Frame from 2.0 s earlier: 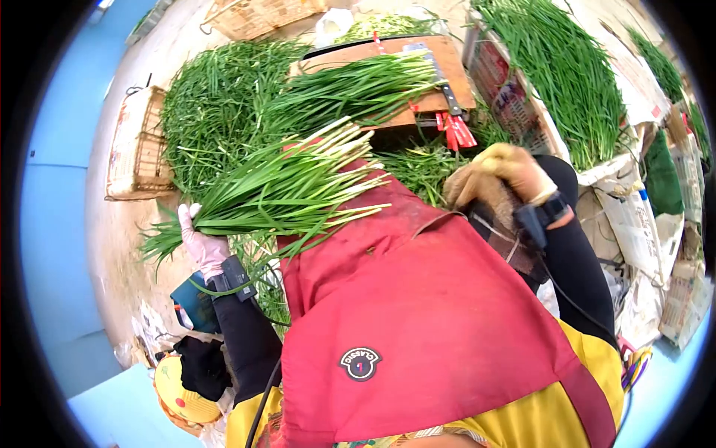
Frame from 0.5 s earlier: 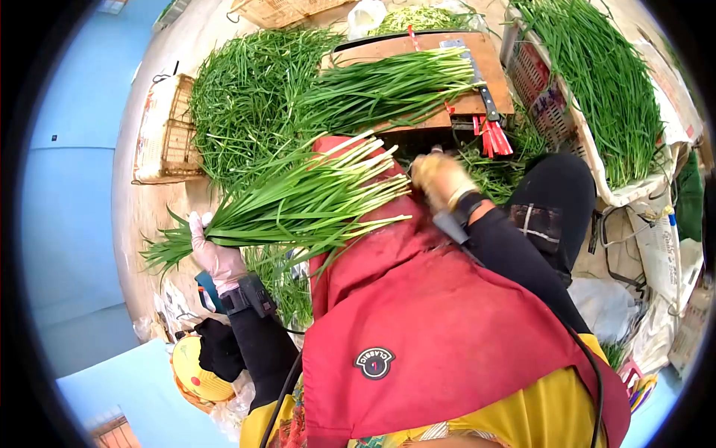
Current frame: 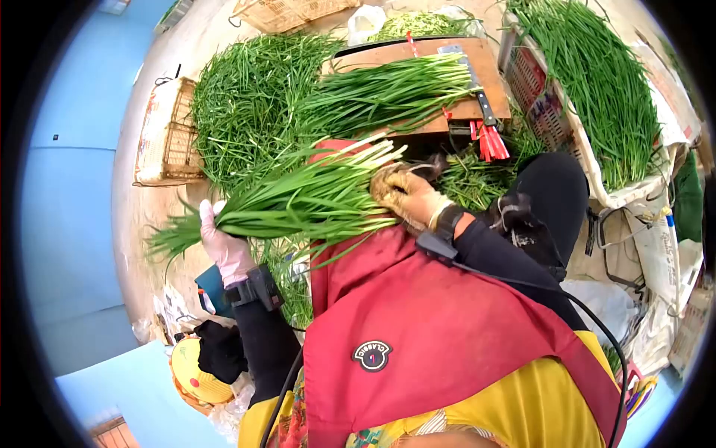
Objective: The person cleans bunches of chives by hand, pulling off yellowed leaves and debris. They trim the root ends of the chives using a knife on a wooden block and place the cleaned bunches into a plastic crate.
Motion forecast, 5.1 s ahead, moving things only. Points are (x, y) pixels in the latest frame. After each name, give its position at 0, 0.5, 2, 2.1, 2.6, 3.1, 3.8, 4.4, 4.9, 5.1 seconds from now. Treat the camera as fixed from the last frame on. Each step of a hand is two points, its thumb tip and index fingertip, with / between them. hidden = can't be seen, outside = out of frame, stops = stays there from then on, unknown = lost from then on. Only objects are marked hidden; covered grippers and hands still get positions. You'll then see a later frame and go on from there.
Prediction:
bunch of green chives: (293, 206) (287, 209) (298, 209) (295, 206) (304, 206) (302, 201) (309, 196) (308, 195) (329, 82) (386, 160)
brown and tan checked cloth: (390, 186) (387, 149) (378, 155) (375, 156) (426, 149) (389, 143) (408, 152) (415, 162) (489, 142) (495, 138)
left hand: (201, 202)/(218, 203) (187, 205)/(201, 211) (209, 209)/(220, 208) (208, 210)/(218, 209) (207, 210)/(220, 207) (209, 199)/(218, 200) (209, 197)/(223, 201) (206, 193)/(222, 187) outside/(211, 14) (314, 254)/(292, 229)
right hand: (383, 195)/(382, 190) (382, 161)/(371, 152) (372, 174)/(367, 150) (375, 168)/(374, 149) (425, 134)/(419, 122) (394, 150)/(387, 133) (415, 164)/(411, 160) (407, 168)/(420, 164) (489, 135)/(495, 122) (500, 127)/(504, 116)

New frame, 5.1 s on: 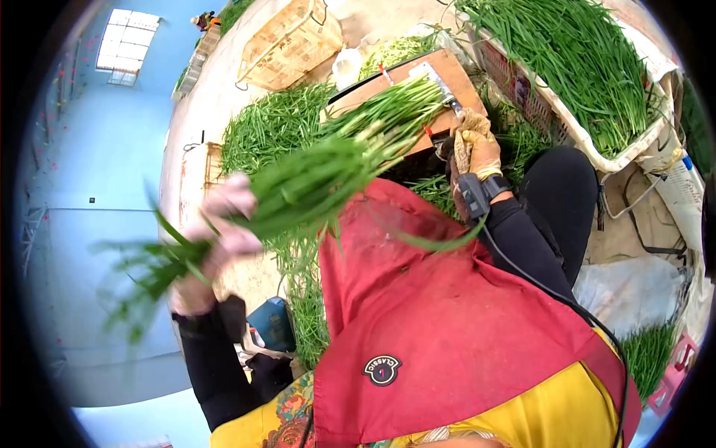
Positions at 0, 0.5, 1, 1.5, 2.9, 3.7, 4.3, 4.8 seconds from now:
bunch of green chives: (293, 190) (329, 271) (337, 258) (342, 259) (350, 271) (352, 267) (356, 271) (352, 277)
brown and tan checked cloth: (463, 140) (374, 185) (427, 171) (405, 179) (400, 189) (409, 195) (409, 196) (395, 182)
left hand: (251, 248)/(249, 239) (307, 330)/(313, 325) (303, 325)/(308, 323) (313, 323)/(318, 320) (318, 321)/(328, 316) (319, 315)/(334, 314) (321, 320)/(332, 314) (312, 320)/(325, 313)
right hand: (464, 128)/(466, 117) (369, 215)/(362, 195) (417, 149)/(410, 154) (408, 187)/(398, 177) (382, 209)/(382, 189) (398, 222)/(393, 196) (396, 229)/(394, 209) (375, 223)/(371, 204)

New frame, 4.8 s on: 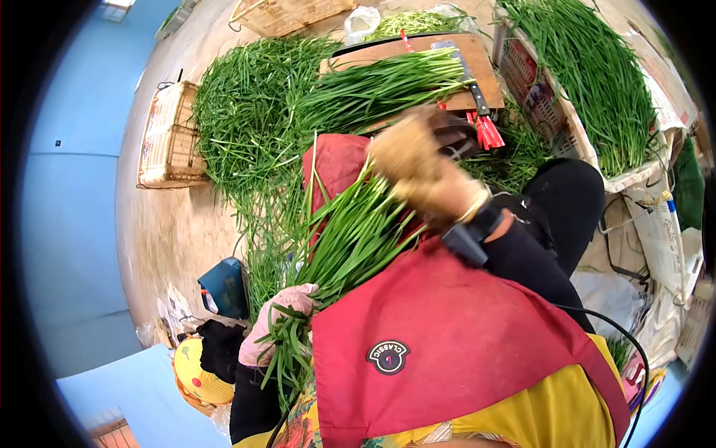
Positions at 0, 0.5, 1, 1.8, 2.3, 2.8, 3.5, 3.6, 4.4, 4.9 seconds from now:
bunch of green chives: (345, 246) (347, 239) (347, 246) (357, 244) (349, 248) (346, 255) (351, 227) (356, 221) (369, 200) (374, 209)
brown and tan checked cloth: (412, 149) (484, 134) (402, 158) (573, 87) (566, 208) (565, 196) stops
left hand: (294, 293)/(308, 285) (299, 287)/(312, 277) (296, 289)/(306, 280) (300, 292)/(311, 276) (292, 296)/(306, 279) (303, 309)/(298, 286) (331, 195)/(332, 172) (340, 190)/(341, 167) (356, 172)/(391, 171) (352, 190)/(395, 199)
right hand: (401, 188)/(393, 166) (505, 137)/(486, 83) (389, 195)/(372, 167) (610, 141)/(617, 106) (606, 248)/(602, 242) (430, 228)/(429, 220) (397, 154)/(387, 151) (389, 147)/(378, 142) (421, 108)/(388, 96) (411, 170)/(387, 144)

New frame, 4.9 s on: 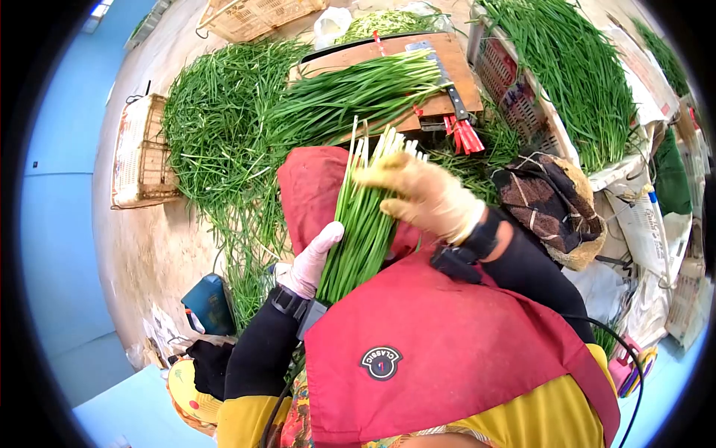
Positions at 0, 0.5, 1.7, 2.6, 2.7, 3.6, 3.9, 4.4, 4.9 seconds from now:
bunch of green chives: (358, 235) (365, 231) (364, 229) (372, 227) stops
left hand: (334, 220)/(378, 220) (370, 252)/(370, 217) (370, 248)/(364, 210) (370, 245)/(362, 210) (371, 245)/(364, 211) (376, 242)/(371, 215) (372, 239)/(370, 217) (366, 238)/(365, 215) (378, 247)/(367, 214)
right hand: (394, 193)/(369, 169) (476, 120)/(467, 114) (391, 195)/(389, 188) (384, 169)/(390, 152) (383, 179)/(391, 166) (413, 142)/(381, 129) (417, 158)/(400, 155) (443, 108)/(432, 109) (421, 147)/(419, 141)

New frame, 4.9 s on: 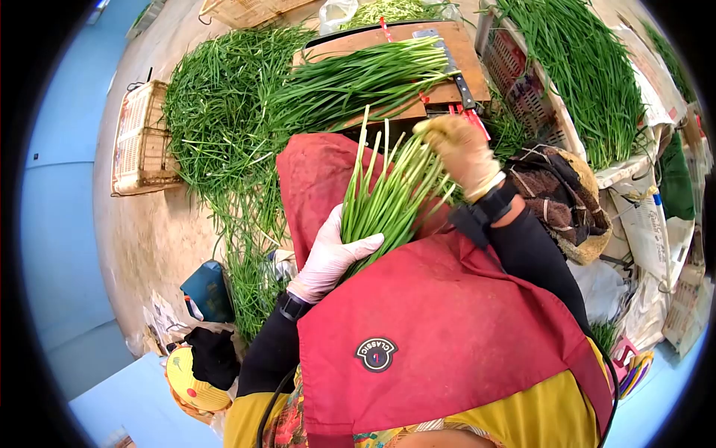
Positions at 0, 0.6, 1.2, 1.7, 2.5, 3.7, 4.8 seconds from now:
bunch of green chives: (378, 214) (371, 214) (369, 211) (378, 205) (382, 207) (365, 204) (376, 211)
left hand: (379, 235)/(369, 200) (378, 231)/(367, 197) (363, 214)/(360, 194) (371, 220)/(367, 199) (369, 220)/(369, 202) (350, 211)/(346, 189) (357, 203)/(368, 191)
right hand: (426, 132)/(424, 127) (397, 182)/(400, 184) (409, 178)/(404, 181) (412, 138)/(402, 124) (403, 141)/(401, 138) (428, 186)/(426, 196) (417, 148)/(419, 134)

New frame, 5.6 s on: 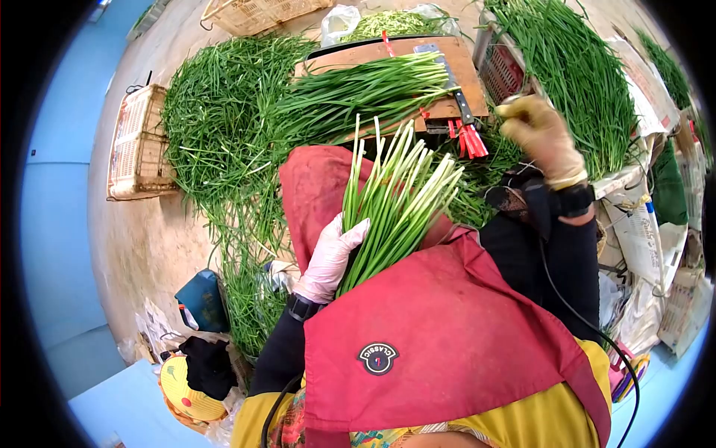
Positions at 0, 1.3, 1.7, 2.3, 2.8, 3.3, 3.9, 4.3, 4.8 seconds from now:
left hand: (366, 220)/(370, 206) (371, 222)/(373, 209) (361, 219)/(366, 205) (359, 219)/(363, 205) (356, 217)/(360, 205) (377, 232)/(371, 210) (379, 235)/(372, 209) (381, 236)/(375, 212) (359, 226)/(365, 220)
right hand: (507, 118)/(508, 107) (410, 160)/(398, 121) (582, 76)/(590, 61) (414, 184)/(420, 185) (510, 131)/(511, 119) (416, 179)/(414, 177) (536, 74)/(521, 68) (479, 90)/(463, 79) (457, 106)/(440, 91)

